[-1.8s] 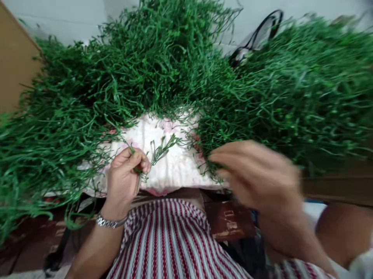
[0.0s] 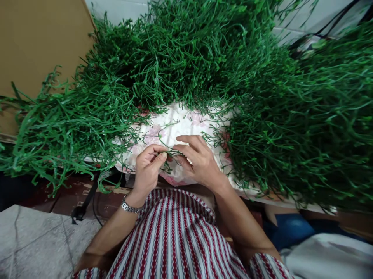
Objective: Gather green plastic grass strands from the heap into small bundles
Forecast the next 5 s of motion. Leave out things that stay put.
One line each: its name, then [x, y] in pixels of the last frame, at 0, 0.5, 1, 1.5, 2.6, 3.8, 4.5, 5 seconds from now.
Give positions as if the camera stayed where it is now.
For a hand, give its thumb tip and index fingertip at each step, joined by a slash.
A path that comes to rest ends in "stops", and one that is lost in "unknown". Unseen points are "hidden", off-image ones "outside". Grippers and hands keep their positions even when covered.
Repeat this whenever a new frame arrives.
sprig of green plastic grass strands: [173, 153] [177, 155] [184, 150] [185, 144] [187, 142] [180, 144] [177, 142] [177, 143]
left hand: [168, 153]/[166, 149] [168, 159]/[175, 155] [173, 156]/[176, 156] [181, 155]/[178, 155] [183, 155]/[179, 156] [183, 151]/[180, 152] [183, 154]/[181, 150] [182, 158]/[182, 151]
right hand: [178, 155]/[173, 147] [180, 158]/[176, 158] [189, 162]/[188, 154] [186, 158]/[184, 156] [188, 154]/[187, 154] [182, 165]/[178, 162] [182, 174]/[177, 162] [183, 162]/[182, 165]

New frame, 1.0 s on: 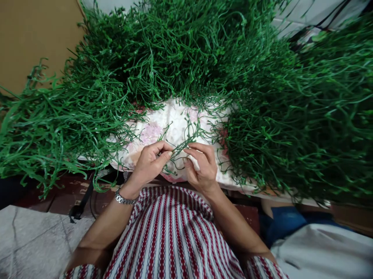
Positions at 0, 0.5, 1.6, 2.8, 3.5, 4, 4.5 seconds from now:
sprig of green plastic grass strands: [182, 146] [182, 140] [185, 138] [177, 141] stops
left hand: [170, 153]/[173, 153] [178, 152]/[175, 152] [181, 152]/[177, 153] [180, 148]/[177, 149] [180, 151]/[178, 146] [180, 155]/[179, 148] [179, 155]/[175, 148]
right hand: [187, 159]/[185, 151] [183, 155]/[181, 153] [186, 151]/[184, 151] [180, 162]/[175, 159] [179, 171]/[175, 159] [180, 159]/[179, 162] [180, 159]/[182, 162]

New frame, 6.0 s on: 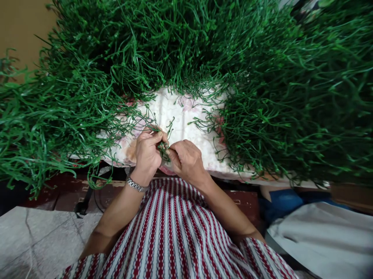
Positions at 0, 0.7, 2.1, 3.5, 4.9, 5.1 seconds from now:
sprig of green plastic grass strands: [159, 137] [162, 126] [170, 121] [185, 130] [185, 149] [182, 145]
left hand: [167, 133]/[161, 131] [176, 130]/[169, 127] [175, 136]/[174, 130] [175, 147]/[179, 136] [172, 160]/[174, 150] [172, 156]/[171, 148]
right hand: [169, 150]/[170, 154] [182, 167]/[183, 174] [199, 162]/[201, 166] unknown

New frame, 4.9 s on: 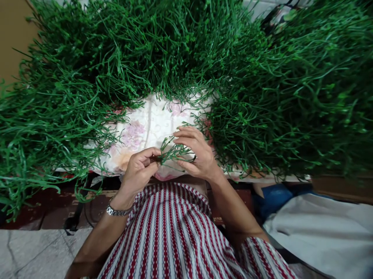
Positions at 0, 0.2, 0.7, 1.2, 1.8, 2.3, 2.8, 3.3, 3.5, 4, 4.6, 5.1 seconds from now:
sprig of green plastic grass strands: [173, 153] [171, 150] [170, 148] [168, 149] [171, 155] [162, 155] [163, 157] [160, 159] [161, 156] [154, 149] [159, 144] [161, 143]
left hand: [161, 165]/[163, 155] [161, 162]/[160, 154] [159, 164]/[162, 151] [163, 159]/[156, 153] [165, 165]/[167, 157] [161, 162]/[162, 160] [162, 163]/[158, 160] [158, 162]/[157, 163] [158, 160]/[156, 159] [147, 145]/[151, 143] [157, 151]/[152, 141] [154, 154]/[156, 153]
right hand: [175, 161]/[173, 142] [177, 159]/[178, 140] [186, 154]/[180, 151] [183, 157]/[177, 153] [176, 161]/[171, 153] [167, 160]/[166, 155] [164, 163]/[163, 156] [163, 165]/[162, 160] [165, 161]/[161, 152] [163, 159]/[162, 149] [165, 151]/[167, 154] [169, 148]/[169, 151]

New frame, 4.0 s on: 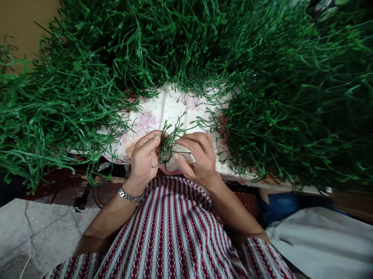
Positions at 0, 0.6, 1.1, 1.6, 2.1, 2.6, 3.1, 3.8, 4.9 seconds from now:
sprig of green plastic grass strands: [169, 143] [174, 137] [175, 137] [176, 136] [172, 137] [170, 135] [167, 133] [168, 135] [167, 138]
left hand: [161, 138]/[166, 136] [172, 145]/[167, 134] [167, 147]/[169, 146] [169, 148]/[175, 132] [170, 147]/[162, 121] [171, 149]/[180, 143] [169, 147]/[174, 146] [168, 149]/[169, 137] [166, 149]/[175, 145]
right hand: [177, 154]/[178, 143] [179, 145]/[182, 149] [183, 143]/[184, 146] [179, 145]/[179, 147] [179, 146]/[180, 147] [180, 141]/[183, 144] [183, 151]/[182, 138] [176, 152]/[171, 147] [171, 157]/[173, 150]

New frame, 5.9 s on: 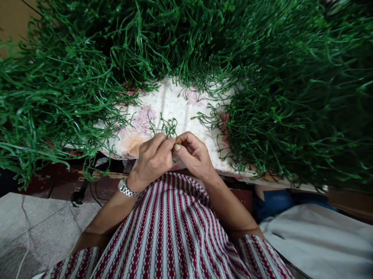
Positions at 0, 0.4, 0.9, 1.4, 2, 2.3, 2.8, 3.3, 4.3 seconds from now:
sprig of green plastic grass strands: [169, 131] [173, 129] [168, 127] [170, 129] [172, 132] [171, 137] [170, 139] [169, 134] [155, 130]
left hand: [167, 145]/[176, 144] [169, 143]/[177, 140] [165, 135]/[171, 133] [164, 136]/[168, 123] [167, 141]/[169, 120] [162, 142]/[169, 120] [165, 139]/[171, 134] [166, 135]/[167, 135] [156, 114]/[154, 118]
right hand: [175, 148]/[176, 147] [176, 145]/[179, 148] [167, 156]/[168, 164] [188, 141]/[179, 140] [172, 142]/[173, 143] [176, 146]/[177, 148] [173, 152]/[173, 151] [171, 148]/[171, 148] [187, 156]/[187, 158]

